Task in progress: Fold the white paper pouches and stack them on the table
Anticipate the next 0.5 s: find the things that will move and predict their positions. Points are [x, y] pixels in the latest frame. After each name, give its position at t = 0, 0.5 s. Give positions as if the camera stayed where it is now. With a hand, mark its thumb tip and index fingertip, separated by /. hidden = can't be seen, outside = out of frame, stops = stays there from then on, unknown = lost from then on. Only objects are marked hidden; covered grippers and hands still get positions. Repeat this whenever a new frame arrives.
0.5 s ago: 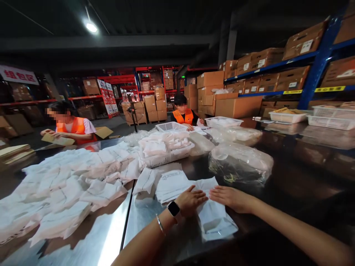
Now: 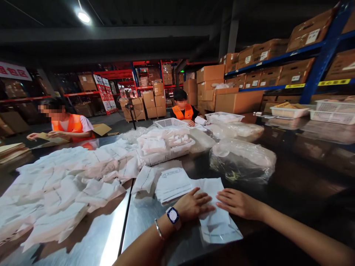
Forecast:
white paper pouch: [215, 210] [223, 211]
left hand: [206, 211]/[214, 208] [210, 218]/[217, 215]
right hand: [227, 207]/[216, 205] [240, 217]/[226, 216]

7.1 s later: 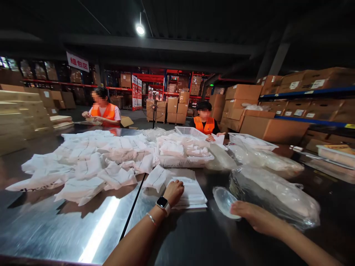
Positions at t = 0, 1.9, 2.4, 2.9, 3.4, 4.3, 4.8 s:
white paper pouch: [187, 191] [226, 213] [228, 217] [231, 223] [228, 230] [224, 253] [223, 260]
left hand: [181, 189]/[182, 192] [217, 226]/[209, 206] [216, 224]/[208, 206] [210, 230]/[214, 217] [223, 231]/[209, 222] [201, 262]/[219, 248] outside
right hand: [244, 215]/[228, 211] [221, 234]/[219, 227] [216, 230]/[209, 228] unknown

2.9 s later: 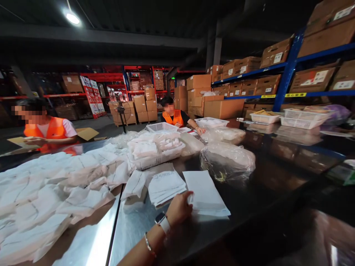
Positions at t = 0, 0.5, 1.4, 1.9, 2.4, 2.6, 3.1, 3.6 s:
white paper pouch: [205, 194] [203, 200] [203, 219] [204, 225] [199, 218] [199, 219] [197, 219] [202, 213]
left hand: [191, 207]/[193, 195] [199, 203]/[189, 202] [189, 236]/[199, 217] [198, 253]/[204, 243] [191, 231]/[192, 234] [184, 221]/[187, 231] [178, 214]/[181, 225] [204, 217]/[204, 205]

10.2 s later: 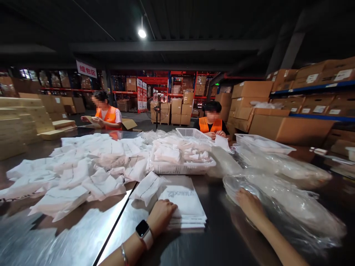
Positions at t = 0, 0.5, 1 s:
clear round plastic lid: [239, 191] [239, 187] [239, 182]
left hand: [172, 211]/[173, 215] [176, 210]/[177, 212] [174, 208]/[178, 207]

